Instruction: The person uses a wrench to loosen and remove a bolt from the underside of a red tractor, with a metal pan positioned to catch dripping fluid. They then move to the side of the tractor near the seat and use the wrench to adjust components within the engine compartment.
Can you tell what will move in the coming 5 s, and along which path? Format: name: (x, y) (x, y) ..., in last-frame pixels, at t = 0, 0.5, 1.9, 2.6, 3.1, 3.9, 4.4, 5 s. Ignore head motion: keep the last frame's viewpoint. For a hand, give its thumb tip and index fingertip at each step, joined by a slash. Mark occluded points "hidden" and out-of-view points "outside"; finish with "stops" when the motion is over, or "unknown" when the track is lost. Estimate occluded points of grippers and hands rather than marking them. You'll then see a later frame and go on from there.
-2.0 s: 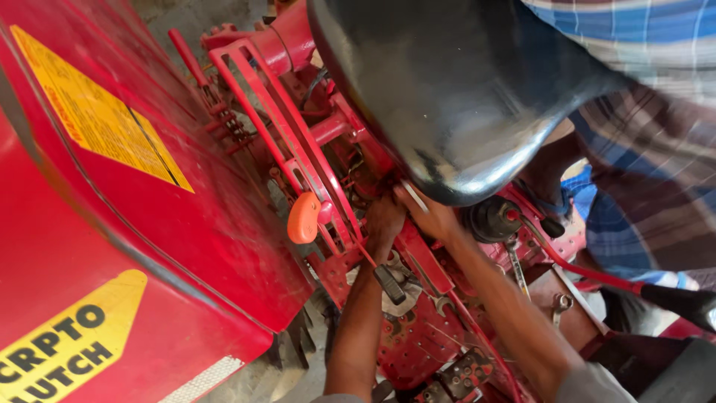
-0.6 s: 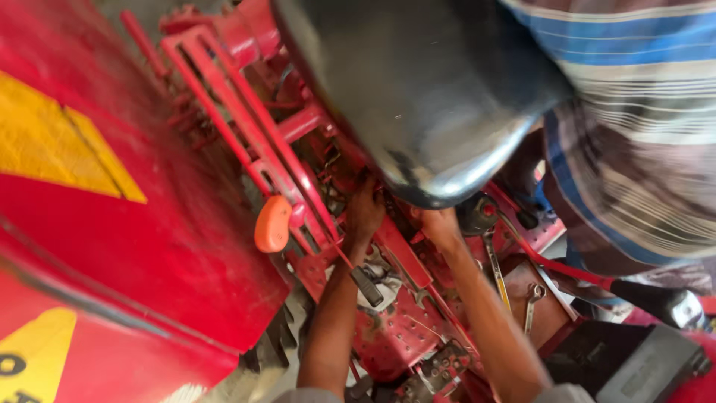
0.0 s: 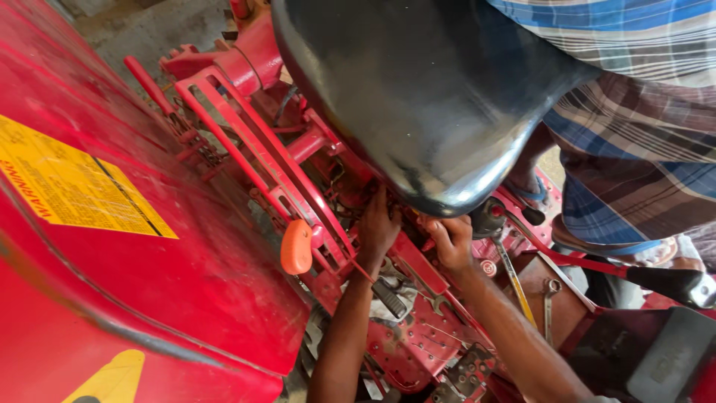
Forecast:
left hand: (395, 205)/(382, 183) (387, 205)/(371, 179) (386, 202)/(376, 198) (394, 205)/(381, 190) (400, 205)/(389, 189) (400, 209)/(392, 196) (403, 210)/(401, 200) (399, 207)/(401, 193)
right hand: (430, 221)/(424, 224) (406, 178)/(405, 180) (390, 173)/(390, 170) (391, 189)/(390, 182) (434, 207)/(431, 198) (431, 232)/(427, 222) (430, 249)/(427, 233) (413, 259)/(412, 241)

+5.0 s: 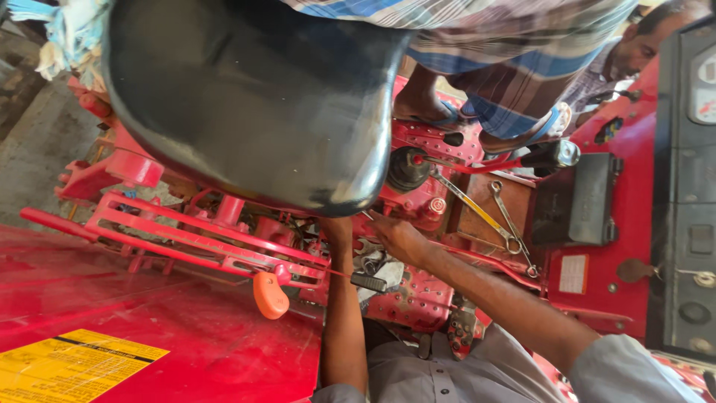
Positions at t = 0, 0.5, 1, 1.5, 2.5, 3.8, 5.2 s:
long ring spanner with yellow band: (478, 210) (478, 210) (478, 210) (478, 210) (478, 210) (476, 212) (443, 289)
open-end wrench with yellow band: (368, 216) (389, 223) (367, 218) (361, 217) hidden (346, 212) (356, 203)
left hand: (344, 196)/(339, 185) (384, 212)/(380, 199) (373, 221)/(382, 216) (374, 230)/(386, 226) (343, 198)/(339, 192) (337, 202)/(344, 197) (344, 196)/(350, 197)
right hand: (376, 234)/(367, 220) (463, 225)/(463, 209) (411, 231)/(404, 233) (390, 239)/(390, 247) (340, 211)/(338, 200) (483, 226)/(486, 224) (401, 268)/(410, 264)

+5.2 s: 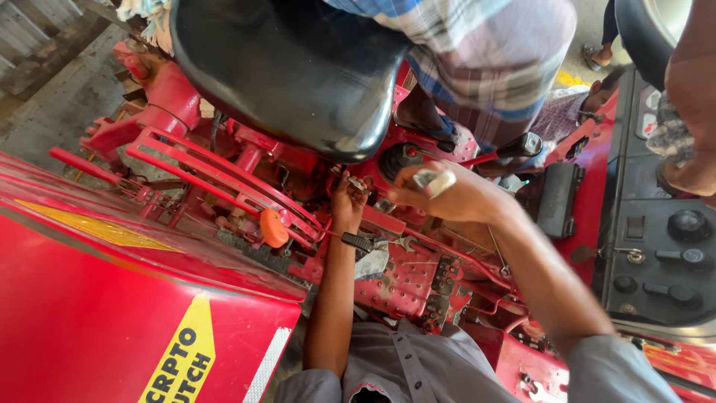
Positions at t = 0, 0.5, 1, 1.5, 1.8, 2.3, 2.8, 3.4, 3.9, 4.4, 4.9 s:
long ring spanner with yellow band: (421, 186) (398, 163) (378, 161) (339, 182) (358, 180) (363, 163) (377, 165) (415, 171) (387, 183) (435, 219) (379, 238)
open-end wrench with yellow band: (355, 184) (355, 184) (357, 183) hidden hidden hidden hidden hidden hidden (332, 206) (338, 210)
left hand: (345, 176)/(350, 178) (343, 175)/(351, 175) (344, 174)/(355, 178) (349, 177)/(360, 175) (349, 169)/(359, 164) (343, 170)/(354, 169) (365, 196)/(361, 188) (352, 180)/(340, 174) (355, 168)/(363, 161) (323, 199)/(337, 195) (337, 244)/(334, 238)
right hand: (390, 196)/(397, 201) (359, 178)/(381, 185) (356, 171)/(374, 168) (342, 191)/(342, 181) (351, 187)/(351, 169) (336, 176)/(345, 185) (359, 172)/(369, 185) (429, 157)/(431, 183) (381, 141)/(388, 179) (442, 183)/(433, 209) (381, 216)/(379, 229)

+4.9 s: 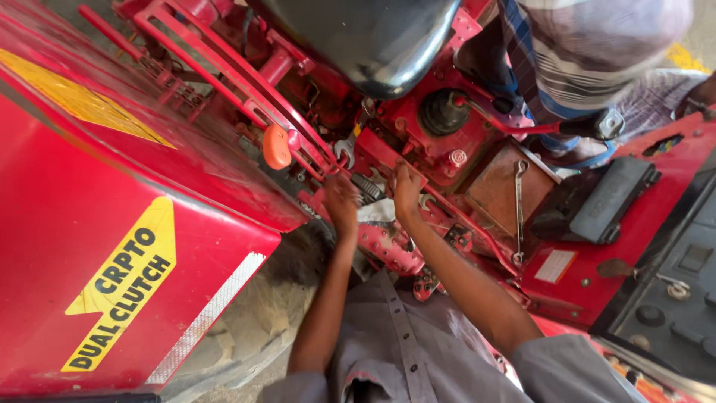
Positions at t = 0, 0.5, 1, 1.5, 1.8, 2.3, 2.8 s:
long ring spanner with yellow band: (394, 186) (389, 213) (385, 243) (379, 277) stops
grey-white rag: (376, 212) (337, 253) (365, 259) (343, 353) outside outside outside
left hand: (350, 181)/(349, 174) (317, 247)/(320, 241) (366, 275)/(364, 257) (344, 274)/(354, 275) (385, 335)/(379, 335) (322, 350)/(333, 351) (341, 352)/(354, 353)
right hand: (403, 163)/(397, 177) (351, 180)/(353, 181) (358, 229)/(355, 218) (372, 354)/(365, 310) (376, 308)/(390, 284) outside/(400, 399) (371, 396)/(364, 382)

